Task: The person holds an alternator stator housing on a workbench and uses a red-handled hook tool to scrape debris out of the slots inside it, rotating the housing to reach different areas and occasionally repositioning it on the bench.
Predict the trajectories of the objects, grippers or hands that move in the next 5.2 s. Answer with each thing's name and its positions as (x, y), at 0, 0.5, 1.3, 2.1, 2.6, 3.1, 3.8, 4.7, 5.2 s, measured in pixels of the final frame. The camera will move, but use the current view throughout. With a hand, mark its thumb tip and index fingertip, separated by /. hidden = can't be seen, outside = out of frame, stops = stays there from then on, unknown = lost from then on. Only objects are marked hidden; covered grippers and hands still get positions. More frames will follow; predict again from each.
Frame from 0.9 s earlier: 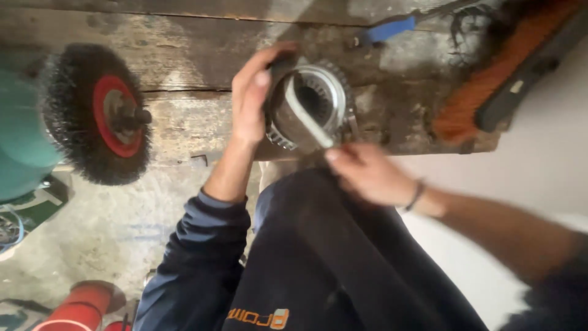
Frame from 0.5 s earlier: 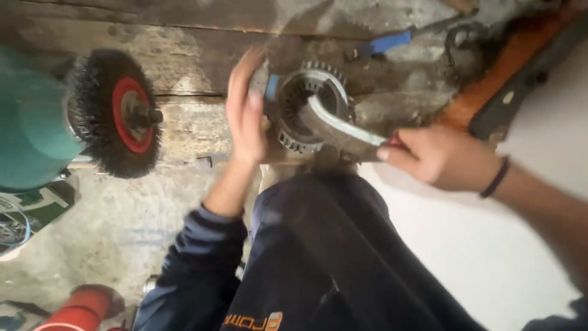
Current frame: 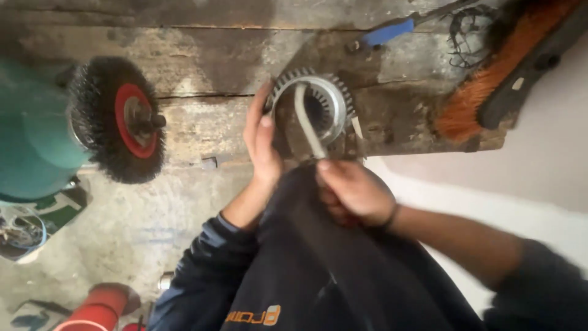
slotted metal alternator stator housing: (311, 115) (296, 119) (298, 120) (285, 129) (291, 112) (290, 119) (279, 122) (276, 116) (273, 116)
red-handled metal hook tool: (317, 147) (312, 151) (305, 154) (328, 150) (302, 153) (313, 149) (298, 157) (298, 146) (282, 156)
left hand: (263, 120)/(264, 87) (257, 125)/(261, 84) (246, 123)/(263, 90) (239, 143)/(246, 104) (256, 142)/(250, 107) (234, 111)/(262, 79) (238, 135)/(242, 100) (228, 141)/(224, 96) (234, 143)/(236, 116)
right hand: (326, 163)/(331, 183) (320, 169)/(333, 185) (313, 170)/(319, 188) (346, 165)/(362, 165) (310, 169)/(316, 185) (327, 167)/(348, 176) (306, 173)/(314, 186) (312, 166)/(322, 181) (287, 174)/(296, 195)

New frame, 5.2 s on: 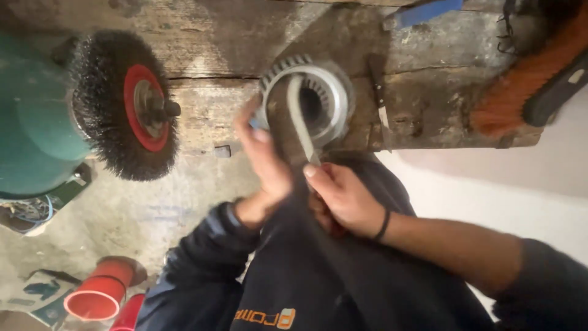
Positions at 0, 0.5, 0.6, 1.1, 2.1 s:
slotted metal alternator stator housing: (304, 105) (307, 105) (307, 112) (320, 113) (310, 113)
red-handled metal hook tool: (309, 149) (342, 136) (328, 146) (350, 137) (319, 155)
left hand: (260, 135)/(261, 102) (256, 107)/(269, 62) (263, 124)/(264, 79) (259, 94)/(284, 60) (260, 140)/(263, 104)
right hand: (313, 170)/(320, 192) (359, 154)/(388, 162) (341, 164)/(355, 179) (369, 157)/(402, 161) (326, 178)/(330, 193)

